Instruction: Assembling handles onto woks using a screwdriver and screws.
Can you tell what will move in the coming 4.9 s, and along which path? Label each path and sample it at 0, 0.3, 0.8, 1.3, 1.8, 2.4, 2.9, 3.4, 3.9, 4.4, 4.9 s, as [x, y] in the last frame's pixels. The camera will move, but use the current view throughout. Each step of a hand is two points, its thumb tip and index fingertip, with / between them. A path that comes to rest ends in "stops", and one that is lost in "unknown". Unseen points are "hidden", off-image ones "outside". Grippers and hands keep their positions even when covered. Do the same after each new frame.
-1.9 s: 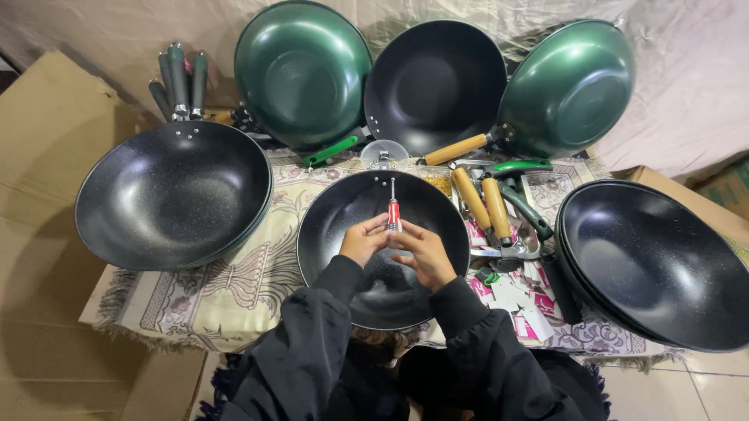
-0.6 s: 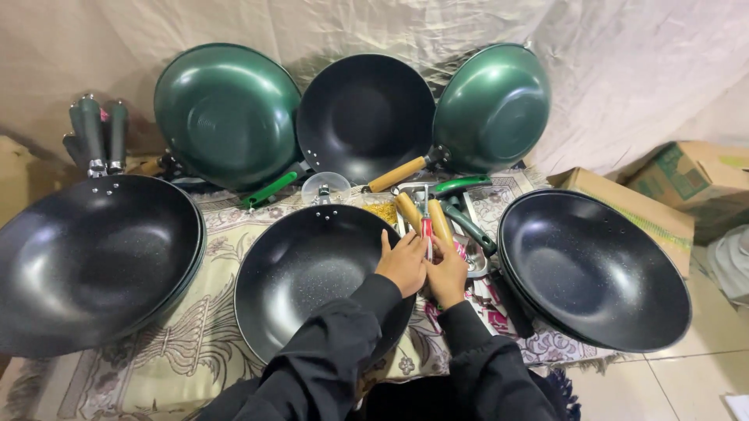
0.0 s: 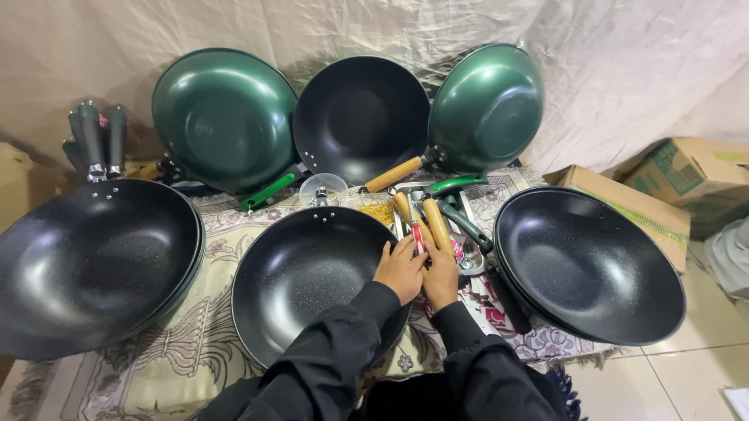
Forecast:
black speckled wok without a handle: [321, 289] [324, 287] [315, 289] [302, 283] stops
black wok handle: [509, 302] [509, 302] [509, 302] [509, 302] [509, 302] hidden hidden hidden [421, 224] [369, 247] [366, 253]
left hand: [420, 269]/[426, 255] [417, 269]/[410, 237] [404, 316]/[408, 281] [389, 308]/[384, 312] [379, 280]/[386, 266] [451, 275]/[459, 254] [462, 275]/[470, 263] [452, 257]/[460, 245] [431, 254]/[422, 229] [376, 259]/[372, 235] [363, 256]/[374, 230]
right hand: [416, 262]/[423, 243] [419, 259]/[423, 241] [404, 253]/[401, 240] [388, 267]/[391, 263] [382, 282]/[385, 280] [465, 260]/[468, 257] [464, 252]/[467, 254] [460, 239]/[461, 240] [409, 222]/[423, 188] [367, 256]/[372, 230] [362, 265]/[363, 244]

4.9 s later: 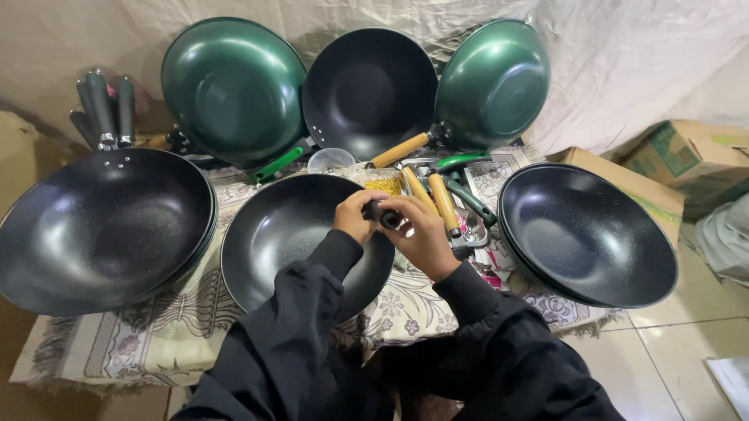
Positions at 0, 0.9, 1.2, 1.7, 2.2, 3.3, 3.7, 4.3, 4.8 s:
black wok handle: [382, 214] [395, 205] [398, 199] [406, 187] [411, 198] [398, 213] [402, 213] [390, 212] [394, 211]
left hand: [375, 223]/[386, 197] [401, 227]/[393, 204] [400, 230]/[394, 206] [402, 218]/[397, 198] [404, 221]/[400, 189] [401, 216]/[399, 191] [405, 227]/[399, 203] [395, 228]/[386, 201] [391, 227]/[383, 200]
right hand: [378, 226]/[380, 204] [394, 214]/[397, 188] [400, 208]/[404, 187] [401, 189]/[403, 171] [402, 206]/[407, 184] [395, 219]/[393, 203] [399, 222]/[401, 201] [386, 219]/[389, 197] [389, 219]/[394, 196]

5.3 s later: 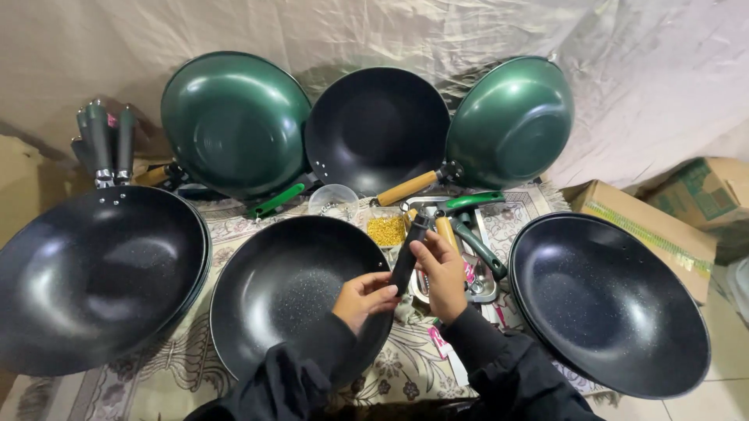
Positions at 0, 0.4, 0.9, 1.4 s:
left hand: [396, 289]/[393, 275] [401, 276]/[409, 267] [398, 275]/[402, 261] [387, 278]/[394, 269]
right hand: [413, 245]/[418, 232] [432, 241]/[432, 244] [424, 236]/[420, 244] [417, 239]/[415, 241]

